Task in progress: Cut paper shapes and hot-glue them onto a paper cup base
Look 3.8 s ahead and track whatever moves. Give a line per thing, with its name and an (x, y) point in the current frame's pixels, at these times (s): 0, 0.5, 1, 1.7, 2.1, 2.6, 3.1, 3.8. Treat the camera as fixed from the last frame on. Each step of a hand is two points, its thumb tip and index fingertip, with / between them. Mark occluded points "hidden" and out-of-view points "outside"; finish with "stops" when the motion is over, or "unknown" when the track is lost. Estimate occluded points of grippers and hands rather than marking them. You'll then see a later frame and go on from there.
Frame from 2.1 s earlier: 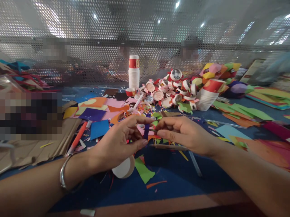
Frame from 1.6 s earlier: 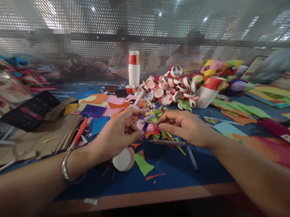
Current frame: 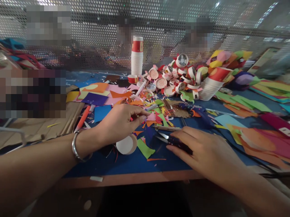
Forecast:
narrow purple paper strip: hidden hidden (145, 122) (144, 129) stops
left hand: (144, 118)/(150, 116) (145, 122)/(148, 123) (143, 127)/(142, 122) (136, 112)/(136, 113) (133, 106)/(127, 114) (128, 103)/(129, 102) (107, 108)/(110, 109) (105, 113)/(105, 105)
right hand: (171, 145)/(172, 140) (190, 137)/(186, 135) (193, 138)/(190, 135) (194, 137)/(190, 135) (195, 138)/(190, 134) (195, 138)/(191, 136) (194, 139)/(191, 137) (191, 138)/(190, 138)

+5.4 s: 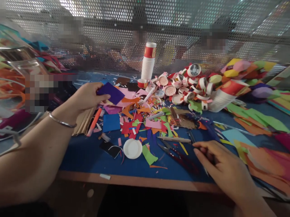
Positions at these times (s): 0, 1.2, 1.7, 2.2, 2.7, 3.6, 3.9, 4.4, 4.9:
purple paper piece: hidden (131, 102) (134, 104) (136, 102) (146, 110) (149, 117) (149, 115) (147, 112) (149, 116)
dark-handled thread snips: (179, 157) (172, 142) (163, 119) (157, 119) (158, 122) (159, 126) (159, 126) (160, 121) (158, 122)
right hand: (197, 149)/(194, 147) (179, 149)/(181, 153) (162, 119)/(162, 121) (158, 117)/(159, 126) (158, 119)/(159, 129) (161, 123)/(163, 132) (161, 122)/(161, 131) (162, 121)/(161, 130) (160, 122)/(163, 132)

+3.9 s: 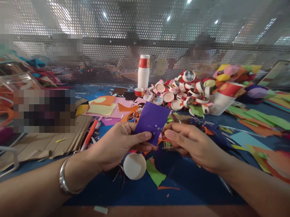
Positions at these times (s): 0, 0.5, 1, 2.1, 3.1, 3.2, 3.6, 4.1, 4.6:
purple paper piece: (153, 123) (150, 118) (152, 121) (157, 123) (160, 126) (157, 139) (136, 118) (140, 126) (145, 122)
purple paper offcut: hidden hidden hidden hidden hidden (163, 117) (163, 116) (159, 126) (159, 126)
dark-handled thread snips: (164, 135) (164, 129) (162, 130) (163, 130) (159, 130) (158, 130) (162, 127) (163, 128) (161, 130)
left hand: (154, 135)/(156, 135) (153, 129)/(154, 132) (155, 133)/(156, 136) (154, 129)/(156, 137) (155, 132)/(157, 140) (156, 133)/(157, 142) (142, 116)/(140, 119) (144, 122)/(145, 115) (148, 127)/(150, 116)
right hand: (165, 130)/(167, 141) (167, 129)/(167, 140) (165, 130)/(169, 142) (164, 130)/(175, 143) (159, 127)/(172, 142) (160, 127)/(173, 142) (164, 121)/(168, 133) (165, 124)/(169, 137) (164, 128)/(165, 139)

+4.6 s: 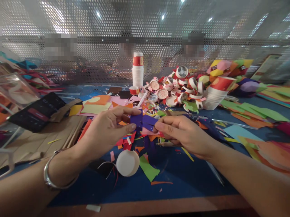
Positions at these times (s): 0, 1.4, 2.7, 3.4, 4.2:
purple paper piece: (136, 120) (143, 127) (132, 124) (129, 118) (139, 130)
dark-handled thread snips: (154, 127) (154, 131) (155, 130) (165, 131) (184, 167)
left hand: (139, 125)/(141, 113) (144, 135)/(150, 120) (132, 130)/(136, 120) (131, 119)/(130, 116) (142, 133)/(142, 127)
right hand: (154, 125)/(156, 135) (152, 129)/(158, 138) (156, 131)/(159, 137) (163, 136)/(165, 134) (177, 165)/(178, 157)

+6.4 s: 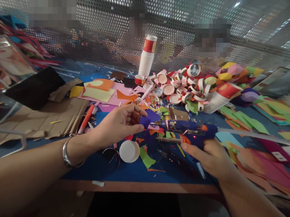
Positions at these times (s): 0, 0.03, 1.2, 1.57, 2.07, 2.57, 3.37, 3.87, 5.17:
purple paper piece: (145, 122) (144, 122) (144, 124) (145, 124) (144, 121) (141, 116) (140, 116) (142, 118) (147, 123)
blue hot glue gun: (190, 131) (190, 131) (186, 134) (186, 134) (187, 130) (202, 120) (202, 126) stops
left hand: (145, 128)/(147, 117) (145, 129)/(146, 118) (145, 131)/(147, 120) (145, 131)/(147, 119) (146, 127)/(145, 117) (142, 123)/(141, 112) (142, 121)/(140, 111) (142, 121)/(139, 113) (145, 126)/(143, 123)
right hand: (182, 141)/(181, 147) (182, 140)/(180, 146) (180, 143)/(172, 145) (179, 144)/(175, 147) (182, 140)/(187, 149) (196, 119)/(203, 130) (148, 137)/(145, 129) (150, 134)/(153, 131) (147, 127)/(152, 124)

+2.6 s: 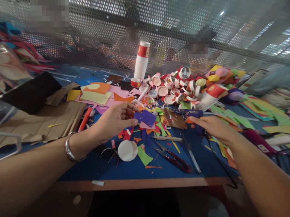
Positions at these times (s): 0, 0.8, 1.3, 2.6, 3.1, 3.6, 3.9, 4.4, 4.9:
purple paper piece: (138, 117) (137, 117) (139, 118) (144, 123) (143, 121) (144, 122) (143, 120) (146, 122) (146, 123)
blue hot glue gun: (194, 119) (195, 125) stops
left hand: (139, 123)/(138, 112) (139, 121)/(137, 112) (139, 121)/(136, 114) (142, 126)/(140, 123) (142, 122)/(138, 119) (142, 124)/(140, 123) (142, 120)/(138, 119) (145, 122)/(142, 122) (146, 121)/(144, 125)
right hand: (189, 118)/(196, 128) (145, 136)/(142, 129) (147, 133)/(149, 131) (144, 127)/(148, 124) (148, 124)/(150, 119) (146, 123)/(149, 123) (147, 122)/(149, 123) (145, 125)/(149, 127) (147, 126)/(150, 128)

